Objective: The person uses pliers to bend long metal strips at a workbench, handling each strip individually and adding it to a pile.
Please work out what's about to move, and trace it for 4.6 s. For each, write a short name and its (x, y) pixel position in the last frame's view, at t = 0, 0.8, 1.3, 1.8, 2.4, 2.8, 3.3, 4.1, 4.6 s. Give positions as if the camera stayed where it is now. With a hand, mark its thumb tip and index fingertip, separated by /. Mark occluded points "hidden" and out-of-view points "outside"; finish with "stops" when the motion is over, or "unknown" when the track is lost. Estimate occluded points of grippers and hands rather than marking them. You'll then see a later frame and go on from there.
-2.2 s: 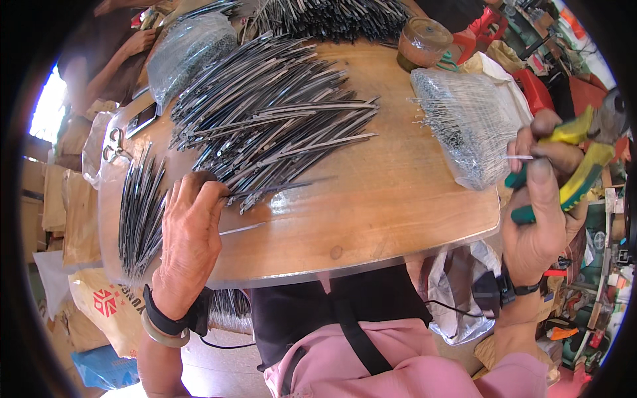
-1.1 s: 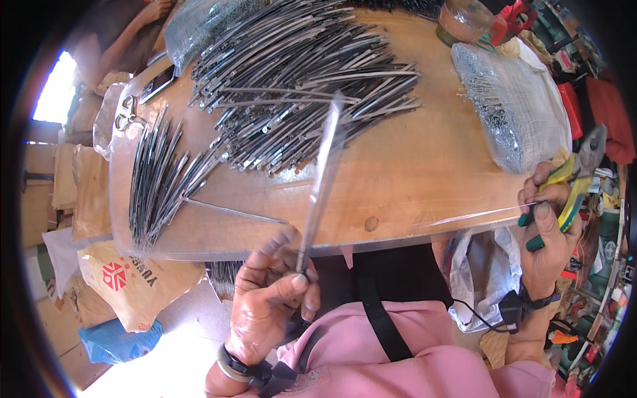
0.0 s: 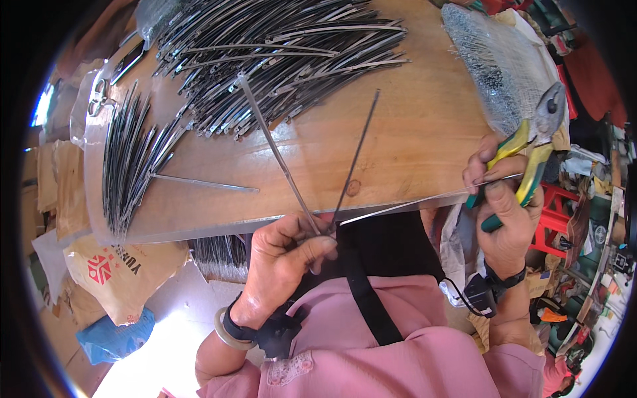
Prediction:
yellow and green pliers: (527, 147) (508, 160) (431, 172) (366, 194) (352, 243) (405, 234) (329, 253) (328, 170) (447, 160)
hinged metal strip: (282, 164) (285, 159) (331, 159) (351, 161) (368, 183) (395, 275) (332, 276) (179, 149) (166, 172)
thin silver wire: (413, 203) (411, 216) (376, 234) (360, 236) (323, 280) hidden hidden hidden hidden
left hand: (330, 243)/(328, 239) (340, 258)/(339, 247) (340, 256)/(338, 255) (337, 261)/(333, 261) (347, 244)/(357, 246) (338, 245)/(326, 237) (279, 263)/(271, 258) (170, 209)/(170, 196) (155, 202)/(137, 180)
right hand: (489, 193)/(489, 178) (459, 206)/(462, 186) (406, 227)/(408, 212) (411, 224)/(403, 200) (401, 243)/(400, 235) (406, 268)/(400, 244) (350, 286)/(347, 257) (338, 199)/(335, 176) (426, 196)/(425, 180)

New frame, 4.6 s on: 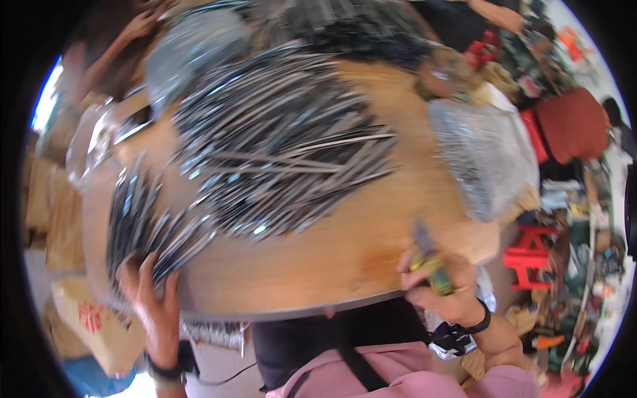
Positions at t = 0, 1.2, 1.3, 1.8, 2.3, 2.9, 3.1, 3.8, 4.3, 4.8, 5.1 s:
yellow and green pliers: (430, 261) (524, 221) (508, 233) (476, 246) (430, 266) (465, 253) (417, 283) (357, 320) (414, 313) (391, 316) (348, 324)
hinged metal strip: hidden (339, 223) (347, 249) (301, 264) (300, 261) (281, 275) (302, 274) (376, 277) (377, 321) (402, 335) (336, 334)
thin silver wire: hidden (460, 232) (444, 232) (418, 266) (382, 306) (388, 304) (375, 315) (341, 348) hidden hidden hidden
left hand: (172, 278)/(156, 256) (285, 280)/(281, 280) (303, 314)/(301, 300) (357, 333)/(355, 319) (339, 330)/(341, 323) (329, 337)/(326, 331) (339, 342)/(339, 338) (343, 336)/(354, 316) (354, 326)/(359, 330) (342, 329)/(346, 327) (313, 321)/(314, 326)
right hand: (414, 289)/(413, 277) (489, 245)/(491, 236) (476, 254)/(481, 247) (475, 289)/(467, 283) (418, 293)/(425, 283) (438, 288)/(441, 275) (420, 296)/(425, 286) (394, 321)/(389, 314) (409, 315)/(421, 309) (394, 341)/(388, 319) (377, 342)/(374, 322)

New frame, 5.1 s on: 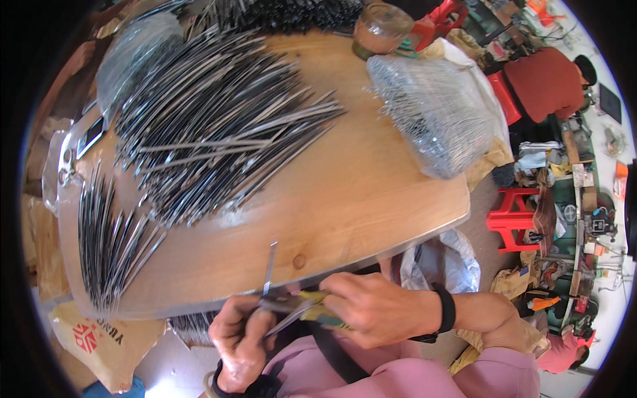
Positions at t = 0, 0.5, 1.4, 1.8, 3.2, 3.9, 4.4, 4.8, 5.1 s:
yellow and green pliers: (304, 306) (356, 121) (457, 171) (479, 167) (306, 251) (296, 261) (416, 255) (364, 290) (334, 304)
hinged metal strip: (289, 319) (142, 266) hidden hidden hidden hidden hidden hidden hidden
hinged metal strip: hidden hidden hidden (187, 229) (250, 246) (195, 283) (351, 353) (352, 362) (345, 367)
thin silver wire: hidden hidden hidden hidden (310, 292) (273, 318) hidden hidden hidden
left hand: (261, 307)/(264, 312) (137, 295)/(130, 288) (243, 217)/(235, 219) (200, 298)/(214, 305) (297, 326)/(297, 319) (261, 302)/(273, 289) (286, 308)/(282, 299) (291, 313)/(289, 306) (286, 316)/(286, 312)
right hand: (340, 324)/(332, 302) (392, 143)/(381, 123) (439, 200)/(444, 185) (463, 204)/(459, 198) (354, 263)/(337, 244) (334, 274)/(319, 262) (362, 273)/(366, 263) (368, 313)/(358, 293) (353, 325)/(344, 306)

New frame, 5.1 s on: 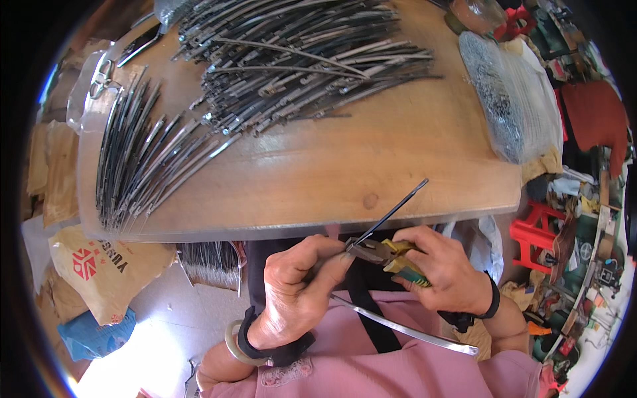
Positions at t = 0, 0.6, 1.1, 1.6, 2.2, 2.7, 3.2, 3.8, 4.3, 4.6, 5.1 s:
yellow and green pliers: (390, 258) (456, 75) (557, 122) (579, 199) (538, 158) (533, 172) (543, 163) (380, 188) (380, 246) (451, 241) (407, 251)
hinged metal strip: (398, 327) (182, 181) hidden hidden hidden hidden hidden hidden hidden hidden hidden
hinged metal strip: hidden hidden hidden (375, 137) (273, 161) (273, 167) (266, 164) (312, 164) (372, 186) (339, 199) (433, 293)
thin silver wire: hidden hidden hidden hidden (427, 221) (426, 222) (418, 215) (380, 232) (355, 285) hidden hidden
left hand: (345, 259)/(346, 254) (141, 198)/(125, 179) (317, 121)/(315, 121) (314, 200)/(306, 179) (353, 249)/(350, 235) (343, 233)/(341, 226) (338, 221)/(337, 220) (356, 261)/(354, 256) (375, 270)/(378, 246) (369, 237)/(378, 246) (366, 249)/(373, 244)
right hand: (403, 284)/(402, 261) (477, 113)/(471, 91) (542, 130)/(552, 117) (561, 202)/(562, 195) (505, 205)/(502, 187) (483, 210)/(488, 197) (492, 206)/(495, 189) (430, 216)/(424, 191) (423, 251)/(419, 235) (433, 251)/(446, 228) (418, 285)/(417, 254)

